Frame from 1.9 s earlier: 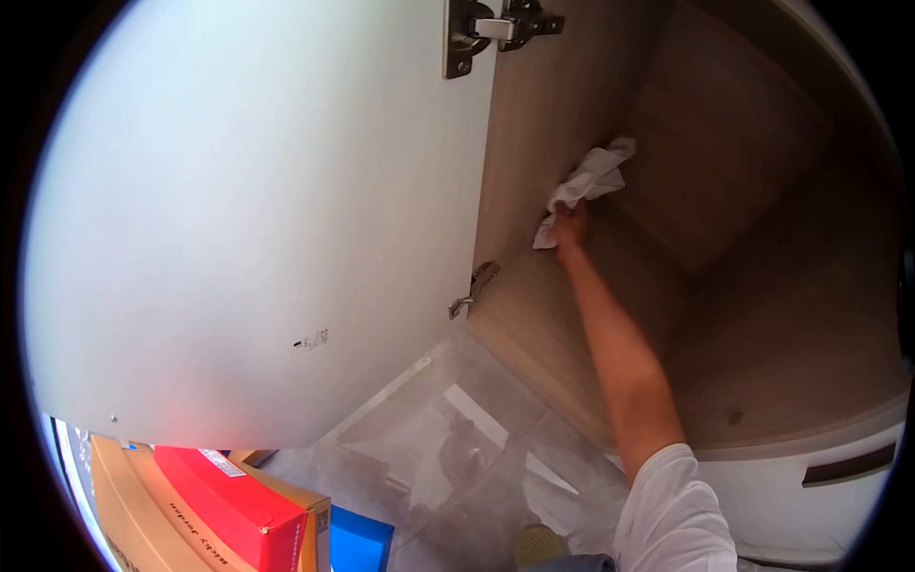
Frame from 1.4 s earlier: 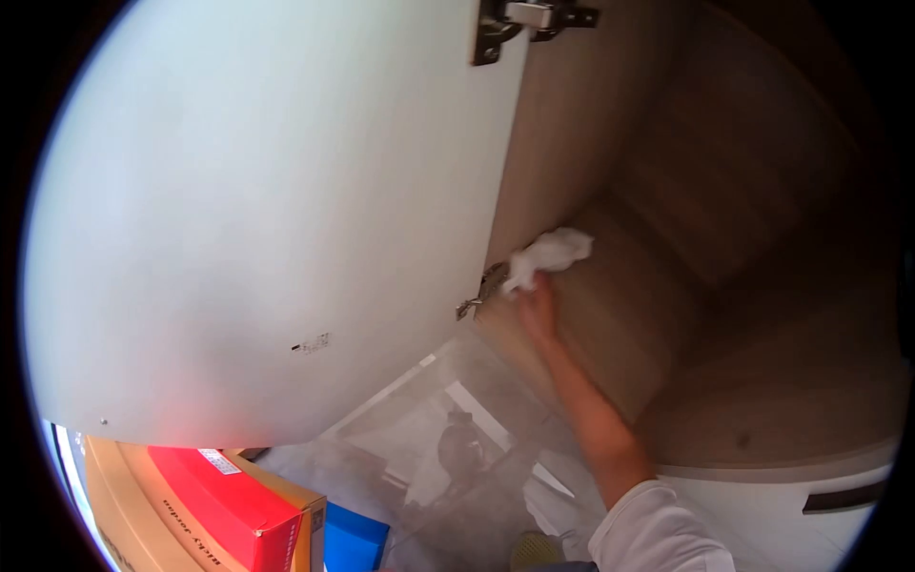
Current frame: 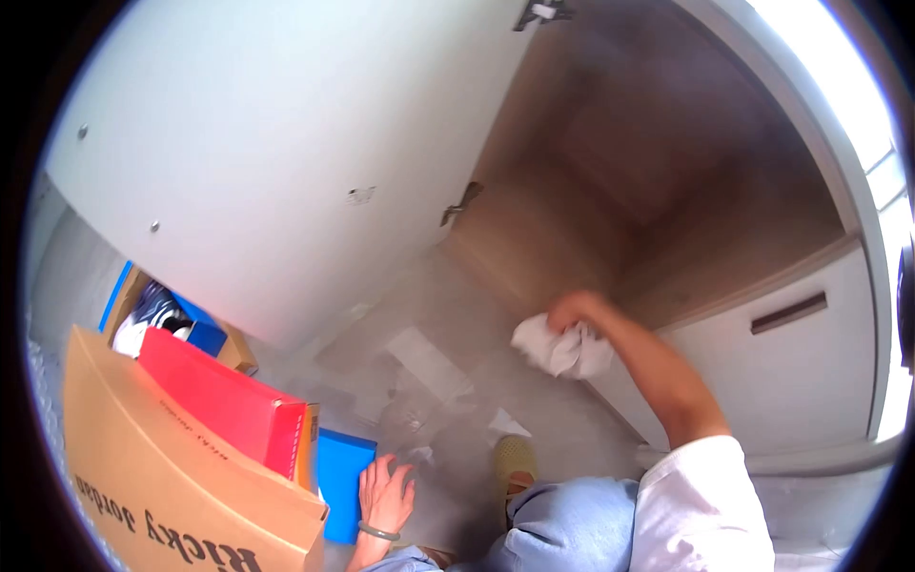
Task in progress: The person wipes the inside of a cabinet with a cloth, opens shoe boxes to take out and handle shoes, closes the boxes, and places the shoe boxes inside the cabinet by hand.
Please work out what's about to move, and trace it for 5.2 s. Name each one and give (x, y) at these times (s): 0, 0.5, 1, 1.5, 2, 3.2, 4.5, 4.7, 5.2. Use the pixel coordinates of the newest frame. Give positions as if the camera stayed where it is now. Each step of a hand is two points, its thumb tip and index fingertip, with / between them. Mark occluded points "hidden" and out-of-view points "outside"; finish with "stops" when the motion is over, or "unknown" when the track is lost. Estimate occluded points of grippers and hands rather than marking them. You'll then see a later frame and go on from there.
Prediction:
white cloth: (562, 347) (468, 420) stops
brown Ricky Jordan shoe box: (172, 479) (172, 479) (172, 479) (172, 479) (172, 479) outside (156, 559) (160, 565) (186, 553)
white and lilac sneaker: hidden hidden hidden hidden hidden (161, 532) (144, 563) hidden (509, 327)
left hand: (408, 486)/(409, 469) (375, 467)/(383, 440) (373, 473)/(382, 440) (374, 472)/(384, 442) (385, 501)/(392, 480) unknown
right hand: (567, 330)/(565, 329) (385, 416)/(370, 386) (306, 442)/(273, 394) (331, 447)/(339, 437) (330, 450)/(328, 439) (338, 551)/(306, 541) outside outside (457, 268)/(390, 363)

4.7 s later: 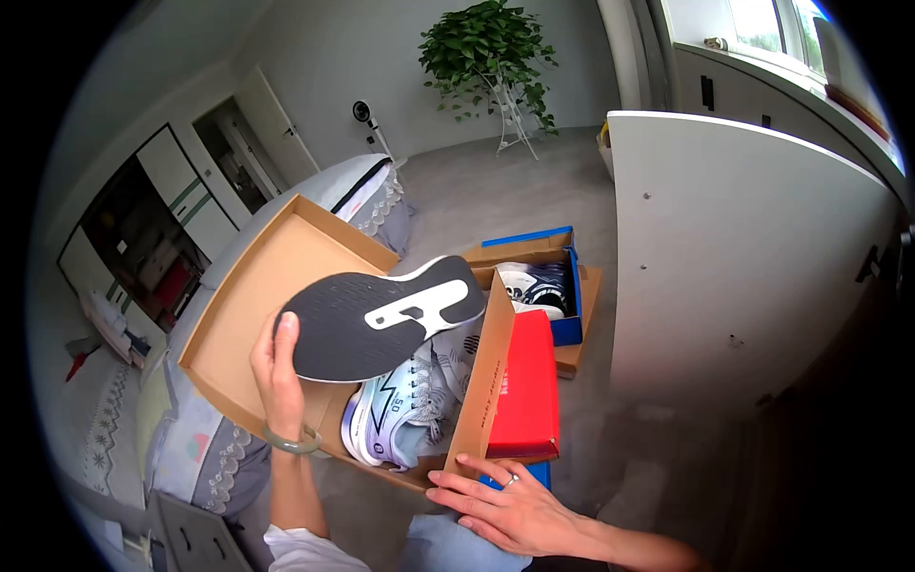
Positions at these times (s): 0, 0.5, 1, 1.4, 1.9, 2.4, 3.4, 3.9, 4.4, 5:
brown Ricky Jordan shoe box: (386, 365) (408, 385) stops
white and lilac sneaker: (382, 320) (720, 492) (716, 536) (699, 523) (662, 558) outside (655, 536) (665, 530) (698, 507) (694, 513)
left hand: (291, 321)/(305, 306) (623, 550)/(662, 538) (667, 495)/(677, 457) (671, 555)/(691, 492) outside/(662, 531) outside/(652, 568) (671, 492)/(676, 480) (678, 497)/(679, 488) (685, 523)/(673, 524) (654, 538)/(660, 531)
right hand: (466, 522)/(434, 492) (732, 433)/(655, 446) (760, 502)/(728, 471) (741, 517)/(751, 491) outside outside/(663, 571) (685, 514)/(688, 508) (697, 511)/(697, 505) (702, 516)/(710, 508) (736, 509)/(764, 489)

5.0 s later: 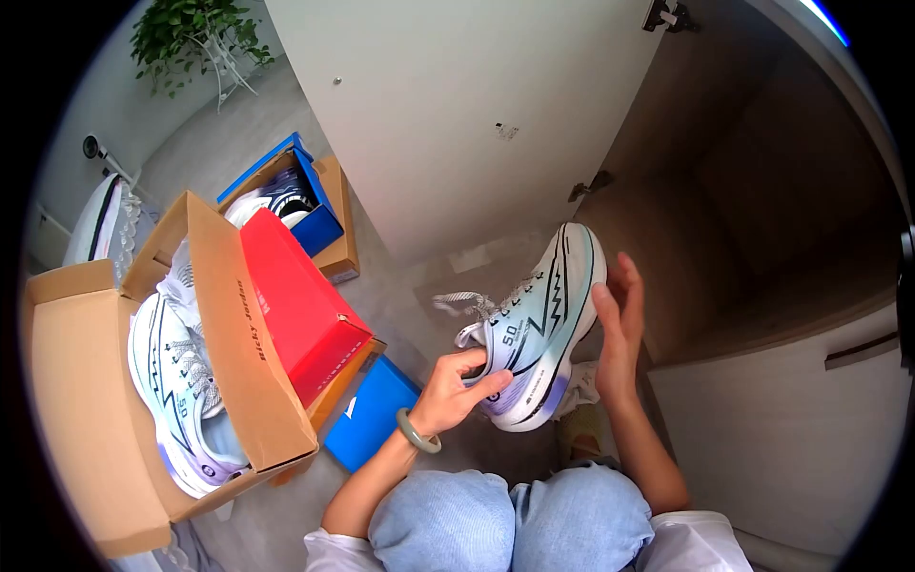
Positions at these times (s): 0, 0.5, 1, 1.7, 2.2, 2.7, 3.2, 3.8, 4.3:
white and lilac sneaker: (540, 329) (508, 297) (520, 285) (539, 317) (544, 313) (513, 332) (504, 343) stops
left hand: (509, 380)/(512, 368) (445, 368)/(472, 349) (481, 393)/(492, 368) (509, 458)/(510, 448) (500, 452)/(515, 442) (505, 435)/(494, 424) (477, 385)/(465, 370) (470, 441)/(496, 432) (479, 456)/(494, 453)
right hand: (585, 296)/(609, 260) (494, 419)/(583, 276) (530, 372)/(569, 284) (580, 332)/(521, 328) (601, 333)/(533, 321) (555, 326)/(519, 326) (542, 324)/(503, 325) (549, 340)/(501, 344) (563, 340)/(506, 342)

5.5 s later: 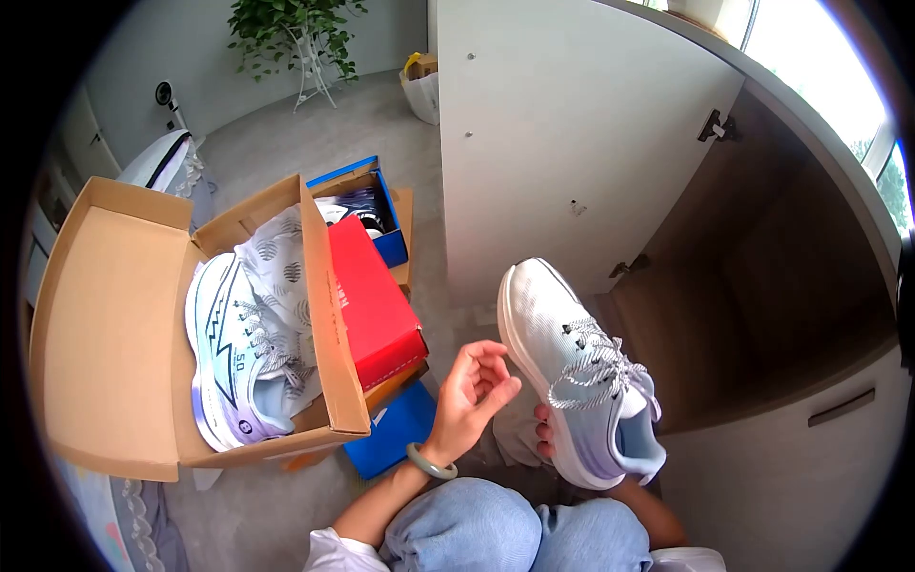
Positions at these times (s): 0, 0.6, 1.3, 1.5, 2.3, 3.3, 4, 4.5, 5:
brown Ricky Jordan shoe box: (214, 332) (214, 332) (214, 332) (214, 332) (257, 329) (516, 311) (488, 364) (478, 357) (487, 369)
white and lilac sneaker: (580, 376) (536, 354) (577, 394) (618, 386) (623, 387) (641, 439) (637, 370) (601, 369) (576, 359)
left hand: (517, 388)/(503, 354) (507, 387)/(484, 337) (532, 419)/(528, 351) (514, 446)/(500, 392) outside/(296, 533) (473, 508)/(460, 468) (444, 349)/(450, 339) (467, 337)/(473, 330) (472, 362)/(475, 354)
right hand: (595, 391)/(548, 396) (627, 366)/(591, 352) (593, 412)/(548, 418) (636, 405)/(579, 412) (636, 419)/(593, 394) (646, 442)/(625, 425) (673, 413)/(633, 393) (654, 416)/(632, 395) (633, 420)/(625, 372)

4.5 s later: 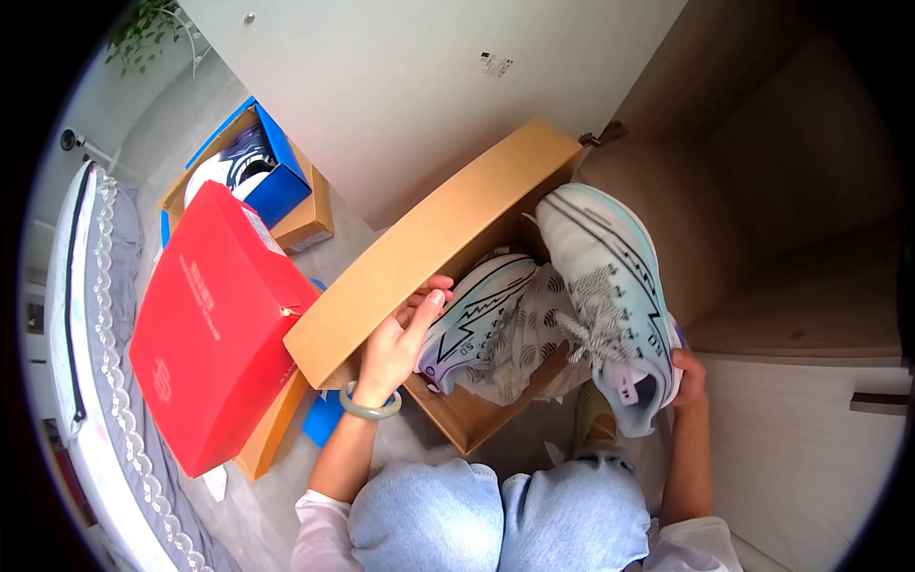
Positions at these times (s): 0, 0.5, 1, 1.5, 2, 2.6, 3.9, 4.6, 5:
brown Ricky Jordan shoe box: (457, 307) (470, 317) (462, 302) (462, 302) (495, 331) (521, 303) (478, 317) stops
white and lilac sneaker: (612, 303) (592, 319) (507, 354) (528, 343) (539, 353) hidden hidden hidden hidden
red shoe box: (217, 323) (217, 323) (217, 323) (217, 323) (217, 323) (217, 323) (210, 338) (234, 500) (256, 548)
left hand: (440, 299)/(445, 284) (452, 318)/(453, 305) (480, 402)/(446, 360) (498, 418)/(511, 371) (462, 417)/(497, 428) (482, 437)/(496, 391) (170, 445)/(180, 410) outside/(264, 569) outside/(304, 566)
right hand: (675, 351)/(643, 318) (661, 376)/(646, 315) (585, 358)/(553, 352) (578, 315)/(598, 274) (598, 305)/(604, 288) (653, 285)/(642, 278) (289, 240)/(298, 256) (281, 462)/(270, 424) (301, 435)/(289, 418)

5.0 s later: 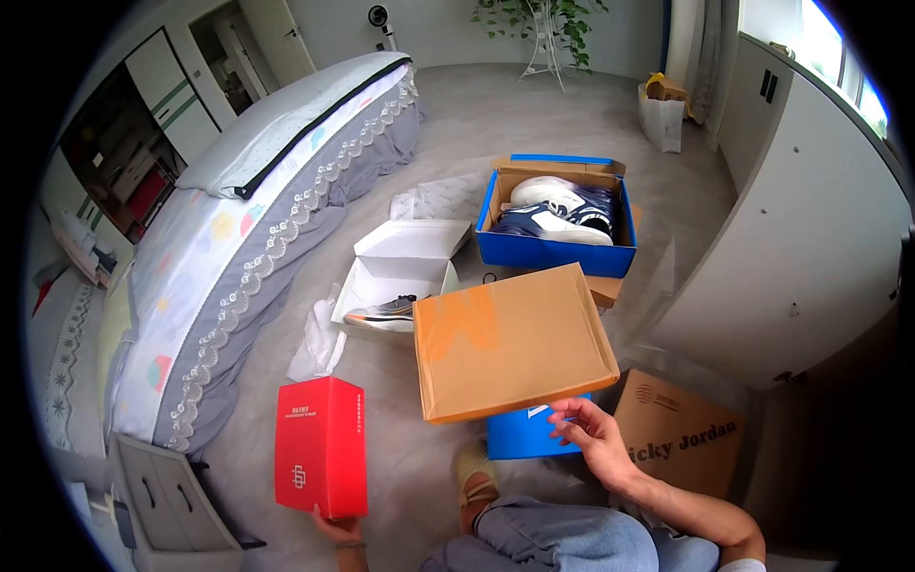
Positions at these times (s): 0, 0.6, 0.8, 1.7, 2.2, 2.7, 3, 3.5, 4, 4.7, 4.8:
red shoe box: (322, 446) (343, 454) stops
black sneaker with blue and orange sole: hidden hidden hidden (506, 322) (515, 318) (501, 304) (513, 277) (645, 356) (670, 423) (689, 422) (690, 423)
left hand: (314, 505)/(324, 491) (414, 411)/(419, 403) (411, 399)/(420, 396) (447, 325)/(446, 287) (458, 339)/(475, 311) (443, 292)/(456, 277) (437, 281)/(444, 262) (565, 373)/(581, 343) (652, 416)/(634, 409) (684, 401)/(691, 378) (685, 399)/(691, 378)
right hand: (560, 424)/(553, 407) (621, 378)/(612, 371) (638, 374)/(625, 363) (588, 405)/(589, 378) (581, 435)/(571, 390) (582, 439)/(568, 392) (583, 428)/(567, 389) (639, 410)/(659, 385) (698, 405)/(707, 395) (722, 392)/(709, 394) (728, 391)/(713, 396)

